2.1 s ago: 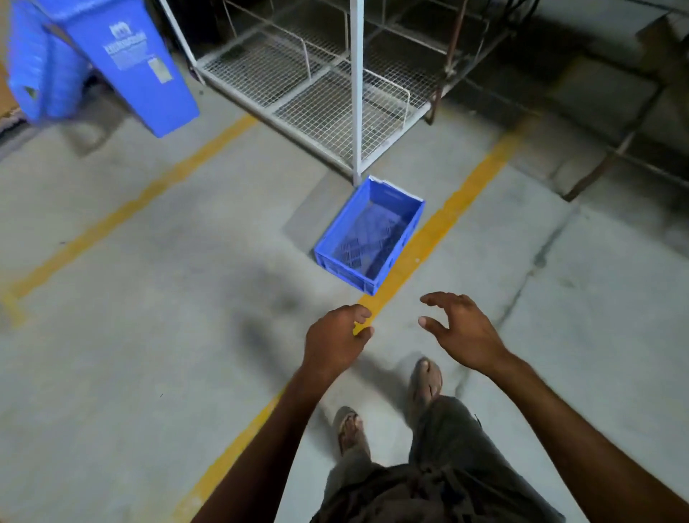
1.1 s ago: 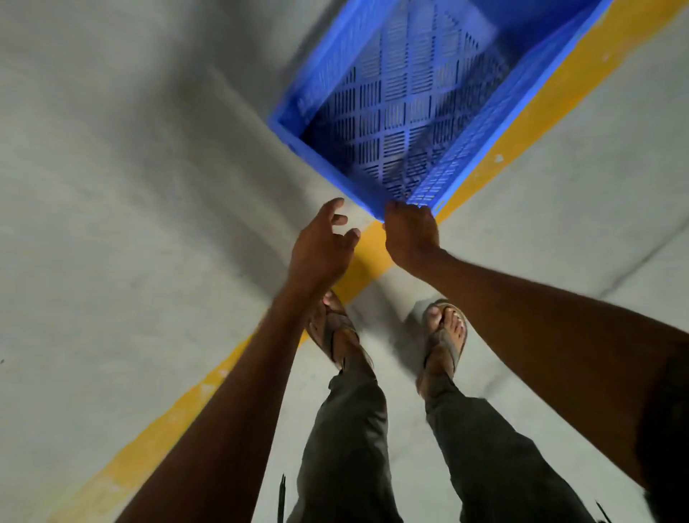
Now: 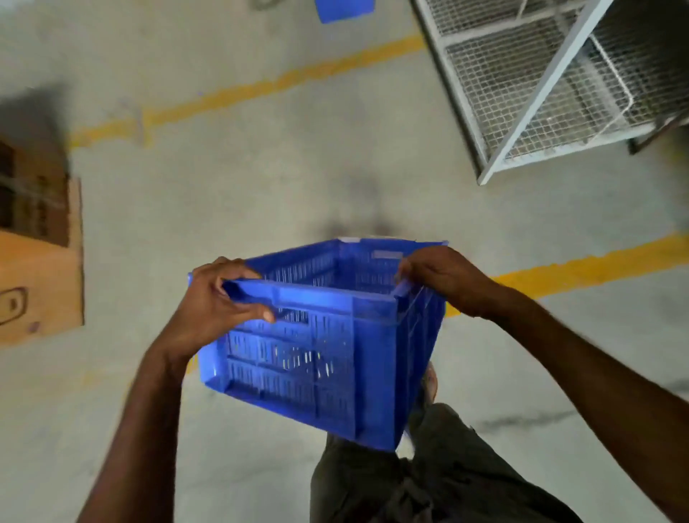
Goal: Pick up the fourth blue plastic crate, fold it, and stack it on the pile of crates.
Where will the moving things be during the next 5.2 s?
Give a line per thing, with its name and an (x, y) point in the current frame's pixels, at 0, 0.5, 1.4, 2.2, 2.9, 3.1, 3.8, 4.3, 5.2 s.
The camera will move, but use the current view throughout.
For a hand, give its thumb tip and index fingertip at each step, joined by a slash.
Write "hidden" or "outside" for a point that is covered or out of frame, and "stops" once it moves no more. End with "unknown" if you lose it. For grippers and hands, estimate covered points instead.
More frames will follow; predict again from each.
blue plastic crate with white-edged rim: (326, 329) (72, 505) outside outside outside outside outside outside outside
left hand: (269, 327)/(252, 295) outside outside outside outside outside outside outside outside
right hand: (386, 256)/(395, 283) outside outside outside outside outside outside outside outside

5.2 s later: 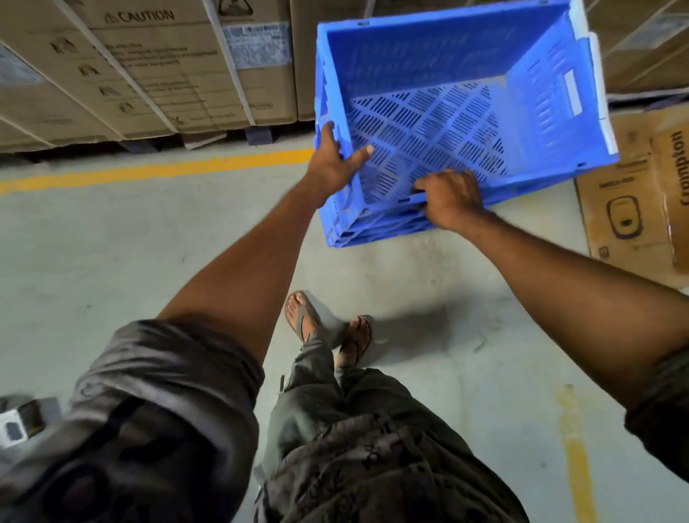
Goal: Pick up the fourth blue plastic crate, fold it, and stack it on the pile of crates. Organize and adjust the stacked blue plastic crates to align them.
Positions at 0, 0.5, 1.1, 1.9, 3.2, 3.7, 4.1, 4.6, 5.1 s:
blue plastic crate with white-edged rim: (452, 113) (469, 142) (472, 139) (485, 139) (444, 167) (452, 156) stops
left hand: (370, 152)/(335, 129) (402, 191)/(383, 159) (375, 221)/(379, 195) (440, 214)/(418, 190) (431, 212)/(429, 213) (436, 220)/(425, 217) (424, 226)/(426, 223) (400, 233)/(411, 224) (404, 226)/(399, 226)
right hand: (422, 208)/(421, 196) (447, 215)/(454, 184) (505, 215)/(506, 175) (542, 190)/(543, 172) (495, 203)/(488, 198) (490, 204)/(487, 200) (471, 220)/(473, 214) (452, 221)/(452, 214) (458, 215)/(455, 214)

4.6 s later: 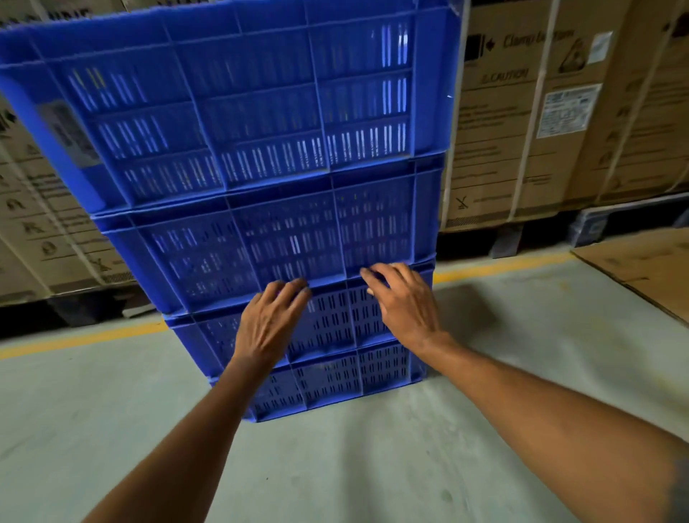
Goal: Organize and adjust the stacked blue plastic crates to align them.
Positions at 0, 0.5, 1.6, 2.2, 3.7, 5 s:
blue plastic crate with white-edged rim: (248, 102) (248, 102) (248, 102) (248, 102) (269, 91) (255, 46)
left hand: (284, 309)/(295, 285) (282, 288)/(276, 292) (296, 371)/(306, 353) (242, 188)/(233, 180) (96, 0)/(103, 46) (76, 81)/(101, 74)
right hand: (378, 286)/(368, 268) (384, 272)/(375, 269) (385, 337)/(381, 347) (317, 181)/(313, 168) (208, 34)/(249, 17) (198, 185)/(194, 149)

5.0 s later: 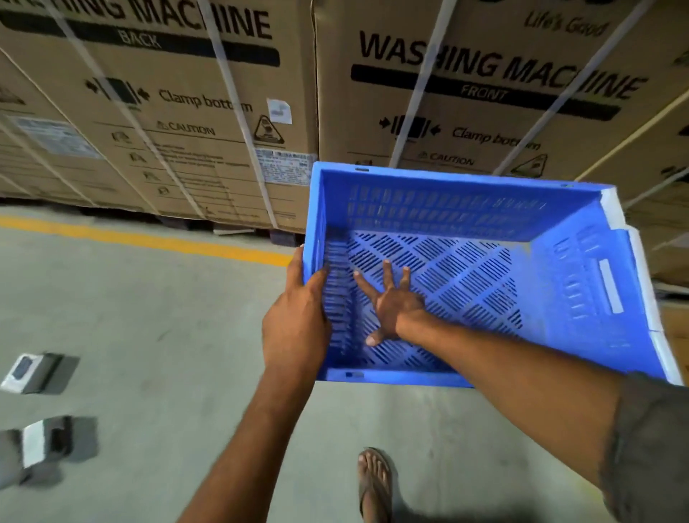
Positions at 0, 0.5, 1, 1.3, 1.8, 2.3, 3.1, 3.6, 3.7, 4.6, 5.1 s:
blue plastic crate with white-edged rim: (474, 280) (461, 281) (459, 285) (460, 280) (462, 275) (458, 280) (452, 275) (443, 276) stops
left hand: (317, 303)/(328, 271) (324, 311)/(329, 281) (348, 323)/(343, 311) (393, 375)/(398, 356) (360, 369)/(382, 348) (373, 377)/(382, 347) (422, 388)/(411, 351) (429, 421)/(421, 354) (431, 422)/(423, 353) (591, 406)/(574, 372) (581, 404)/(588, 365)
right hand: (370, 341)/(361, 268) (410, 333)/(421, 340) (419, 367)/(445, 364) (509, 389)/(519, 378) (564, 394)/(570, 379) (569, 392)/(572, 386) (559, 396)/(559, 368) (537, 433)/(555, 370) (539, 432)/(552, 369) (652, 405)/(651, 377) (663, 418)/(660, 373)

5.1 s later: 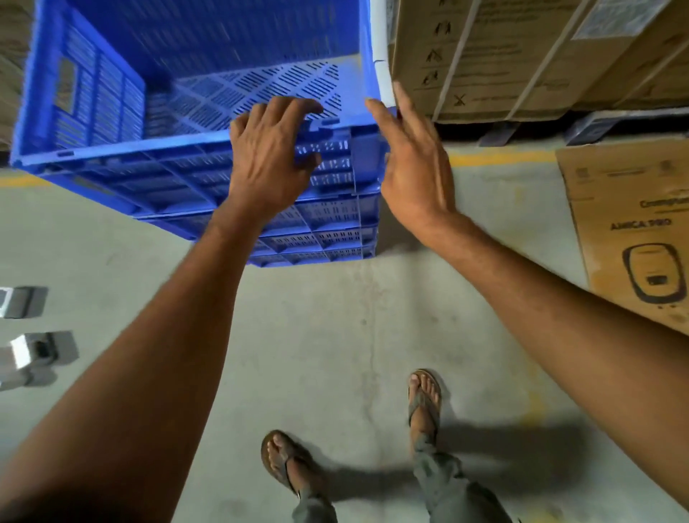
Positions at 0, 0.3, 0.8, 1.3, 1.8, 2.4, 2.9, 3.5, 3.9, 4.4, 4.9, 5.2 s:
left hand: (315, 160)/(313, 116) (184, 206)/(154, 148) (33, 222)/(12, 162) (76, 198)/(90, 196) (88, 176)/(90, 173) (134, 144)/(136, 157) (137, 143)/(128, 156) (175, 223)/(181, 224) (189, 218)/(196, 227) (199, 239)/(207, 237) (222, 248)/(227, 249) (230, 244)/(233, 246)
right hand: (405, 160)/(376, 102) (276, 179)/(263, 126) (61, 193)/(70, 146) (3, 196)/outside (109, 210)/(122, 176) (105, 196)/(114, 196) (112, 223)/(100, 215) (163, 261)/(174, 237) (179, 253)/(191, 245) (180, 256)/(184, 243) (210, 261)/(213, 244) (220, 268)/(223, 246)

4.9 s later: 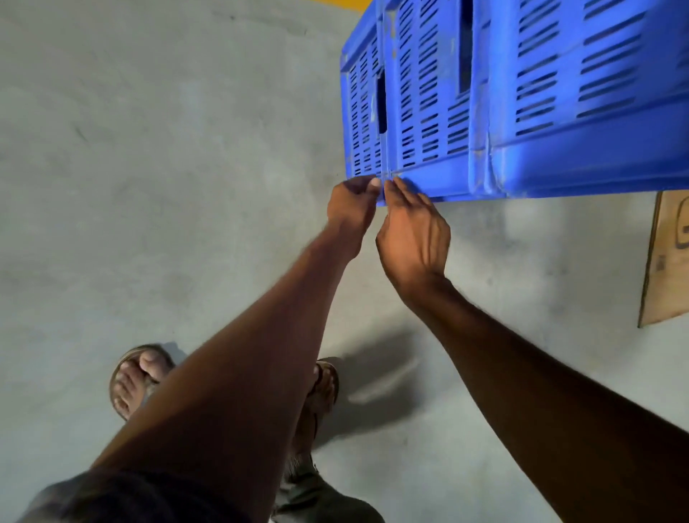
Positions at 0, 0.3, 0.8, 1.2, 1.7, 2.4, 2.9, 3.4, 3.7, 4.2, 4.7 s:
left hand: (379, 181)/(384, 182) (383, 170)/(384, 175) (393, 152)/(380, 176) (396, 119)/(386, 144) (393, 83)/(404, 105) (371, 182)/(371, 155) outside unknown
right hand: (398, 218)/(395, 176) (389, 225)/(390, 178) (390, 218)/(383, 201) (386, 207)/(379, 187) (378, 178)/(381, 182) (392, 215)/(380, 193) (673, 98)/(684, 5) unknown

